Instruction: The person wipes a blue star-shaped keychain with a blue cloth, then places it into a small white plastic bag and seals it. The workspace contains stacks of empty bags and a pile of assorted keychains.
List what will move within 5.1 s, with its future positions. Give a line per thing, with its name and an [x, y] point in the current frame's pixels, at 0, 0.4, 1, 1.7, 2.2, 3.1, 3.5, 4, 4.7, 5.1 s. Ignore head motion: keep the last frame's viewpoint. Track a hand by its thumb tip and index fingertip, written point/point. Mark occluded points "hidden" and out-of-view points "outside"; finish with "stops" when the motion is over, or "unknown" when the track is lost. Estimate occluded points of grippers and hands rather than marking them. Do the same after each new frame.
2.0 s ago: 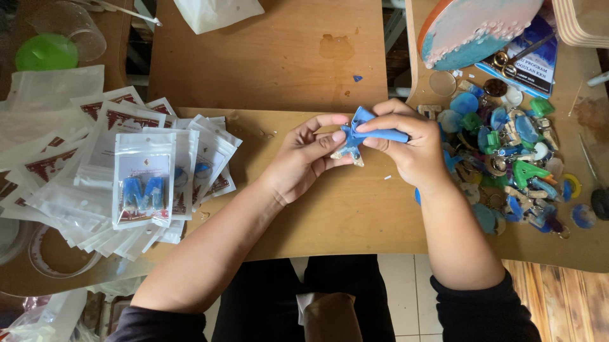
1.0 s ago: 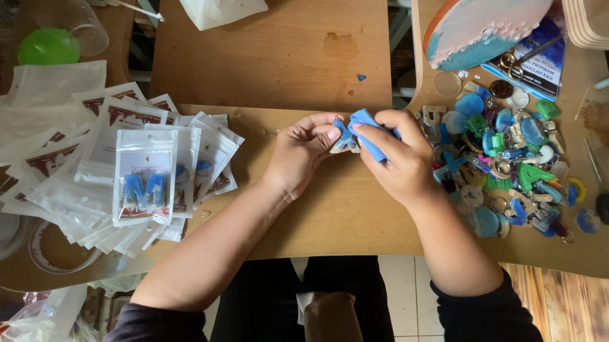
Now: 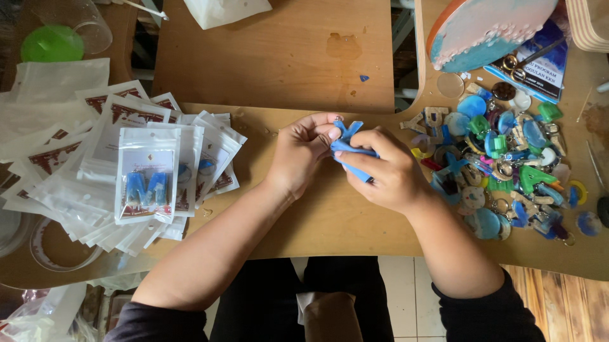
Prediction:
blue X-shaped resin keychain: [345, 134] [342, 142] [341, 139] [349, 150] [342, 133] [347, 136] [341, 138] [348, 133] [344, 145] [346, 146]
blue cloth: [354, 155] [362, 141] [362, 143] [365, 142] [365, 146] [373, 132] [356, 146] [351, 155] [366, 135] [370, 134]
left hand: [340, 129]/[340, 119] [343, 132]/[343, 123] [340, 128]/[343, 121] [349, 135]/[352, 128] [334, 120]/[340, 114] [339, 121]/[342, 117] [338, 123]/[342, 117] [338, 125]/[342, 120] [342, 125]/[349, 118] [351, 132]/[356, 123]
right hand: [348, 155]/[340, 158] [360, 139]/[351, 139] [359, 141]/[352, 140] [362, 139]/[353, 140] [364, 142]/[354, 143] [371, 131]/[363, 127] [356, 148]/[346, 149] [347, 153]/[335, 154] [354, 139]/[356, 121] [352, 140]/[359, 129]

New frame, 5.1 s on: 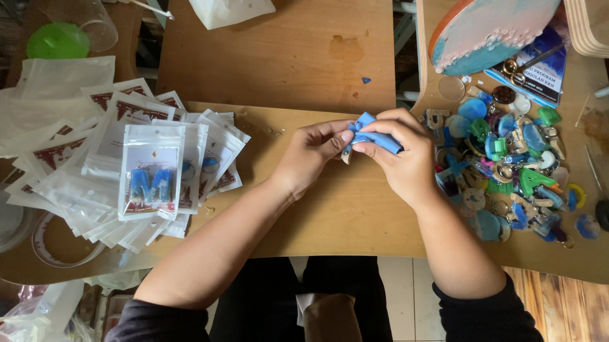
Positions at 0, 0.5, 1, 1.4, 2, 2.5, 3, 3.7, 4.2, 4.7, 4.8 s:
blue cloth: [373, 135] [378, 130] [371, 133] [368, 139] [365, 151] [371, 139] [365, 142] [364, 151] [370, 134] [365, 140] [365, 141]
right hand: [354, 141]/[362, 130] [364, 132]/[369, 120] [367, 134]/[361, 126] [364, 140]/[356, 137] [360, 155]/[354, 153] [363, 142]/[358, 140] [362, 142]/[354, 139] [360, 153]/[351, 152] [368, 135]/[359, 129] [360, 140]/[353, 138] [360, 141]/[354, 140]

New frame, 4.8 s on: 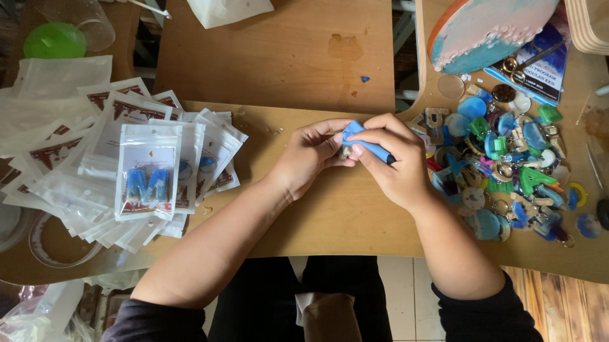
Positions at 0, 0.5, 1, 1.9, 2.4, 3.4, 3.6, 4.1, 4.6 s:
blue X-shaped resin keychain: [346, 148] [344, 130] [339, 138] [341, 134] [340, 123] [344, 127] [345, 130] [346, 137] [345, 130]
blue cloth: [364, 140] [356, 151] [355, 141] [360, 135] [357, 147] [355, 147] [351, 154] [368, 134] [361, 146]
left hand: [343, 135]/[355, 121] [336, 126]/[354, 121] [334, 120]/[352, 117] [335, 115]/[356, 115] [325, 114]/[344, 101] [332, 121]/[353, 114] stops
right hand: [358, 140]/[352, 139] [349, 152]/[342, 146] [353, 142]/[344, 134] [360, 137]/[350, 123] [354, 145]/[341, 139] [355, 145]/[345, 138] [347, 152]/[338, 149] [369, 133]/[357, 124] [359, 146]/[349, 142]

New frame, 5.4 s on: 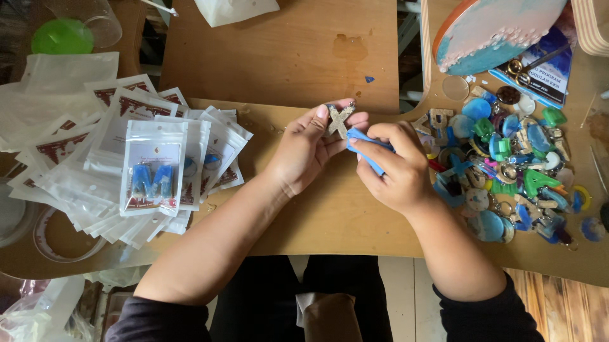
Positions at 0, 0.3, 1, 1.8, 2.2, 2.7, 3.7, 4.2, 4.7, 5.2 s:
blue X-shaped resin keychain: [339, 121] [344, 123] [354, 140] [361, 141] [357, 142] [345, 131] [350, 135] [347, 135] [348, 138] [352, 127]
blue cloth: [364, 148] [364, 143] [373, 134] [374, 132] [373, 135] [359, 153] [367, 152] [371, 132] [366, 138] [356, 151]
left hand: [326, 108]/[351, 101] [330, 110]/[354, 105] [350, 125]/[365, 120] [360, 135]/[368, 116] [354, 130]/[368, 117] [331, 116]/[348, 116] [337, 118]/[352, 123] [336, 116]/[353, 116] stops
right hand: [366, 145]/[352, 142] [365, 141]/[350, 137] [372, 135]/[364, 128] [374, 134]/[363, 125] [372, 136]/[361, 127] [358, 148]/[345, 150] [369, 150]/[355, 157] [375, 134]/[364, 121] [370, 142]/[354, 131] [361, 152]/[344, 146]

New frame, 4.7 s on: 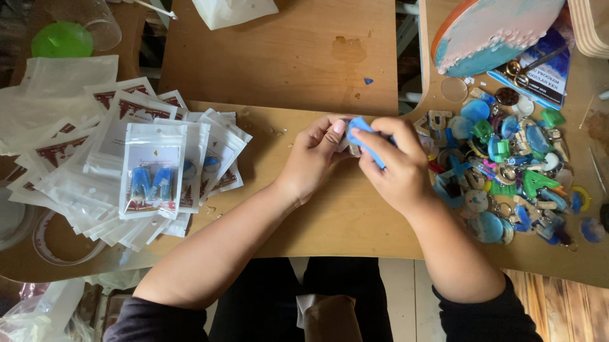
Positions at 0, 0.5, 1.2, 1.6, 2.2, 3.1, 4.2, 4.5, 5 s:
blue cloth: [365, 140] [355, 153] [377, 136] [380, 136] [383, 125] [362, 144] [359, 145] [352, 155] [365, 150]
left hand: [341, 121]/[359, 116] [337, 120]/[355, 116] [357, 132]/[357, 120] [366, 148]/[356, 122] [342, 124]/[352, 119] [345, 134]/[357, 122] [339, 126]/[350, 117] stops
right hand: [370, 143]/[353, 133] [360, 153]/[344, 148] [373, 136]/[365, 124] [371, 135]/[369, 125] [374, 125]/[375, 113] [358, 143]/[350, 139] [356, 143]/[350, 137] [347, 153]/[339, 154] [360, 144]/[353, 140]

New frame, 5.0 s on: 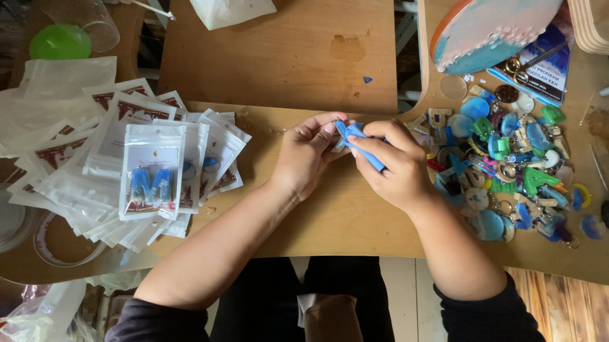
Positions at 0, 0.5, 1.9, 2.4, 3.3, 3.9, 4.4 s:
blue cloth: [364, 148] [368, 145] [367, 143] [367, 141] [379, 179] stops
left hand: [334, 124]/[345, 115] [332, 122]/[343, 112] [340, 130]/[351, 123] [333, 123]/[345, 114] [330, 122]/[342, 114] [335, 126]/[346, 117] [279, 114]/[285, 103]
right hand: [359, 142]/[352, 138] [362, 142]/[356, 140] [364, 139]/[355, 139] [360, 143]/[352, 141] [371, 165]/[369, 158] [361, 131]/[354, 130] [365, 131]/[359, 135]

